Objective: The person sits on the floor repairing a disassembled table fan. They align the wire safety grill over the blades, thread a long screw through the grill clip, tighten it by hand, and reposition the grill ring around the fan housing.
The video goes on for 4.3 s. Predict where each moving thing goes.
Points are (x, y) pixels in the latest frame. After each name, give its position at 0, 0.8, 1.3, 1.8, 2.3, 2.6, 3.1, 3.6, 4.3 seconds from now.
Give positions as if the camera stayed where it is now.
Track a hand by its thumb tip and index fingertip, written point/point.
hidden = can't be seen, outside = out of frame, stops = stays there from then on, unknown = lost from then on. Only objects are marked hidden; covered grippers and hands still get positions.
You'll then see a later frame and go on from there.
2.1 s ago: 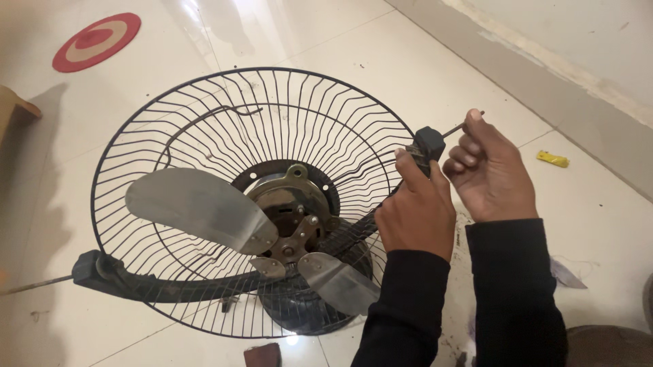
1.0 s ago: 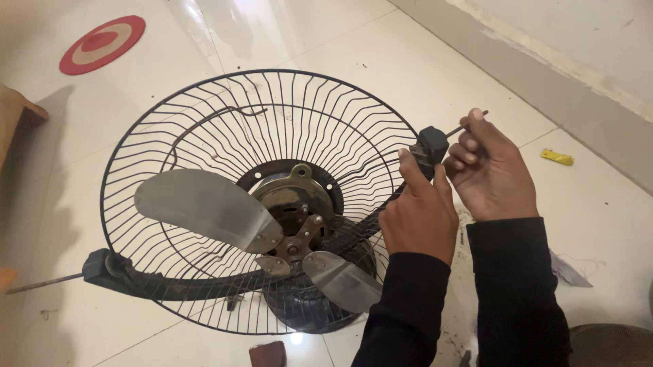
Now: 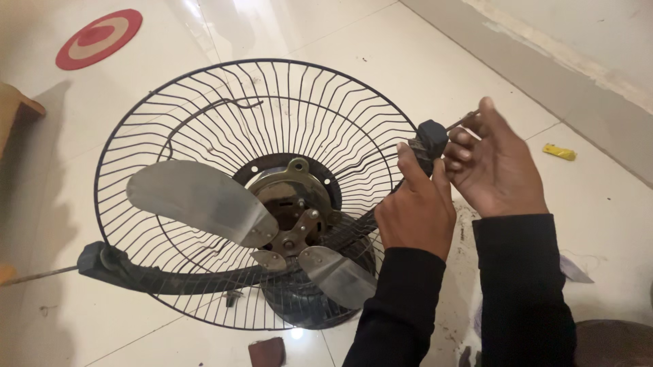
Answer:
right hand: (487, 104)/(475, 122) (486, 116)/(464, 111) (495, 119)/(467, 115) (502, 118)/(475, 121) (512, 116)/(490, 132) (496, 122)/(462, 108) (507, 120)/(459, 114) (522, 118)/(481, 124) (508, 121)/(464, 115)

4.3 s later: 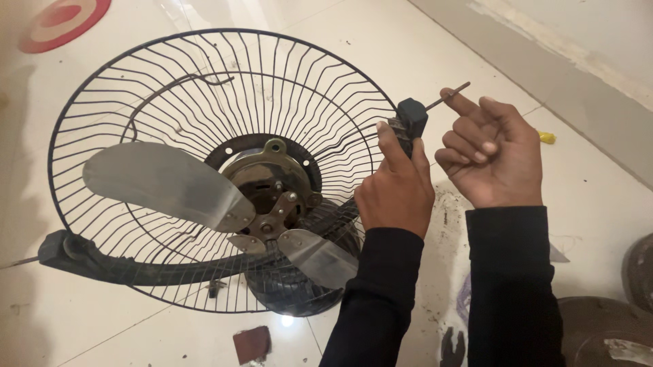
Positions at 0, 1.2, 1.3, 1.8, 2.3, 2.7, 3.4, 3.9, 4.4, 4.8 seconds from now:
black table fan with wire grill: (265, 190) (274, 177) stops
small metal nut: (449, 95) (477, 60) hidden hidden hidden hidden hidden hidden hidden hidden
dark metal rod with loop handle: hidden hidden outside outside hidden hidden hidden (352, 357) (316, 340) (294, 332)
left hand: (421, 145)/(381, 124) (395, 353)/(382, 337) (388, 344)/(375, 339) (358, 307)/(340, 305) (344, 297)/(323, 291) (336, 292)/(311, 286) (328, 286)/(296, 279) (301, 297)/(287, 293) (331, 287)/(367, 298) (349, 309)/(352, 298)
right hand: (487, 101)/(444, 95) (453, 244)/(448, 258) (439, 276)/(435, 289) (365, 309)/(365, 306) (360, 328)/(369, 312) (350, 327)/(357, 311) (340, 321)/(348, 307) (372, 333)/(367, 323) (332, 298)/(329, 286) (302, 284)/(304, 268)

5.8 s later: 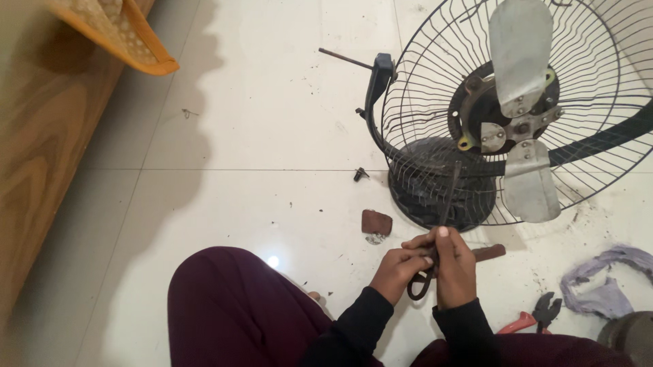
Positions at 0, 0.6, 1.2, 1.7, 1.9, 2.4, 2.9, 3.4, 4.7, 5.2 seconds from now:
dark metal rod with loop handle: (442, 232) (441, 190) (434, 187) (408, 222) (412, 223) (410, 222) (411, 237) (419, 245) (423, 232) (423, 232)
left hand: (424, 257)/(433, 263) (391, 188)/(365, 168) (384, 173)/(353, 134) (384, 170)/(376, 140) (386, 169)/(376, 137) (383, 165)/(371, 137) (385, 155)/(375, 140) (388, 150)/(373, 146) (389, 158)/(371, 153) (389, 160)/(372, 149)
right hand: (445, 228)/(426, 241) (436, 202)/(429, 194) (430, 210)/(433, 188) (409, 243)/(407, 228) (411, 244)/(409, 231) (409, 246)/(405, 232) (408, 256)/(409, 250) (416, 259)/(420, 256) (488, 215)/(460, 222) (489, 218)/(460, 216)

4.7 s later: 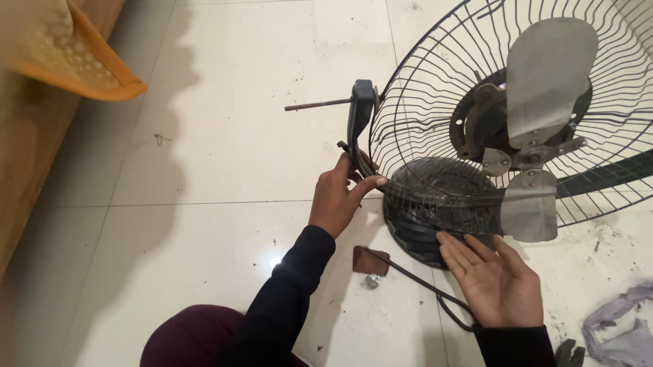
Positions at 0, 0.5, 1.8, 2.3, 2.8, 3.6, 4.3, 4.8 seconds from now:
black table fan with wire grill: (516, 128) (516, 128) (510, 125) (500, 128) (495, 131) (498, 131) (493, 124) (486, 122)
left hand: (386, 178)/(366, 171) (385, 180)/(367, 167) (371, 185)/(367, 161) (358, 177)/(359, 161) (281, 137)/(274, 145) (370, 78)/(366, 43) (383, 44)/(362, 62) (379, 46)/(361, 56)
right hand: (497, 238)/(465, 241) (499, 242)/(466, 237) (504, 257)/(466, 238) (507, 254)/(463, 234) (486, 249)/(452, 231) (464, 247)/(438, 231) (455, 231)/(417, 209) (447, 232)/(416, 201)

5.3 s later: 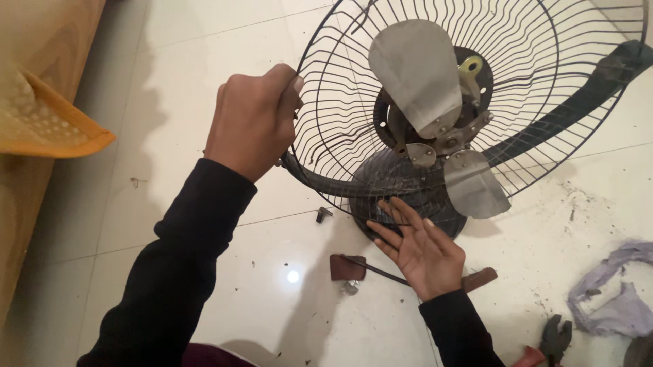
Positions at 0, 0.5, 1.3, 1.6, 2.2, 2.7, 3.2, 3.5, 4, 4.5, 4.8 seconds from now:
black table fan with wire grill: (433, 112) (432, 110) (432, 107) (429, 108) (427, 107) (423, 107) (424, 108) (422, 109) (422, 116) stops
left hand: (298, 80)/(289, 96) (297, 90)/(290, 102) (300, 96)/(292, 102) (297, 93)/(291, 101) (294, 132)/(293, 94) (284, 148)/(292, 88) (251, 143)/(289, 86) (244, 137)/(284, 92) (251, 140)/(286, 100) stops
right hand: (428, 219)/(392, 199) (435, 215)/(386, 210) (435, 211)/(393, 221) (433, 211)/(391, 221) (430, 212)/(388, 215) (424, 210)/(384, 210) (418, 211)/(382, 208) (415, 213)/(382, 208) (413, 215)/(383, 206) (421, 214)/(385, 210) (401, 222)/(388, 208)

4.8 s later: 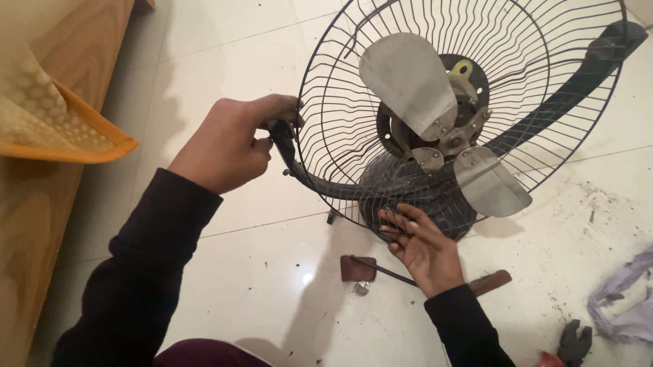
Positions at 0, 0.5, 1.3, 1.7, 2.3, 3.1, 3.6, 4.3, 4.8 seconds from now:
black table fan with wire grill: (433, 116) (436, 114) (429, 113) (428, 116) (433, 110) (427, 101) (425, 98) stops
left hand: (261, 139)/(297, 105) (266, 141)/(281, 118) (268, 153)/(264, 161) (261, 150)/(254, 160) (269, 156)/(251, 168) (285, 177)/(249, 177) (286, 181)/(248, 185) (251, 153)/(264, 154) (263, 130)/(261, 157)
right hand: (414, 224)/(400, 209) (405, 232)/(407, 219) (405, 232)/(409, 220) (406, 236)/(412, 225) (409, 234)/(421, 225) (389, 220)/(401, 211) (388, 215)/(397, 205) stops

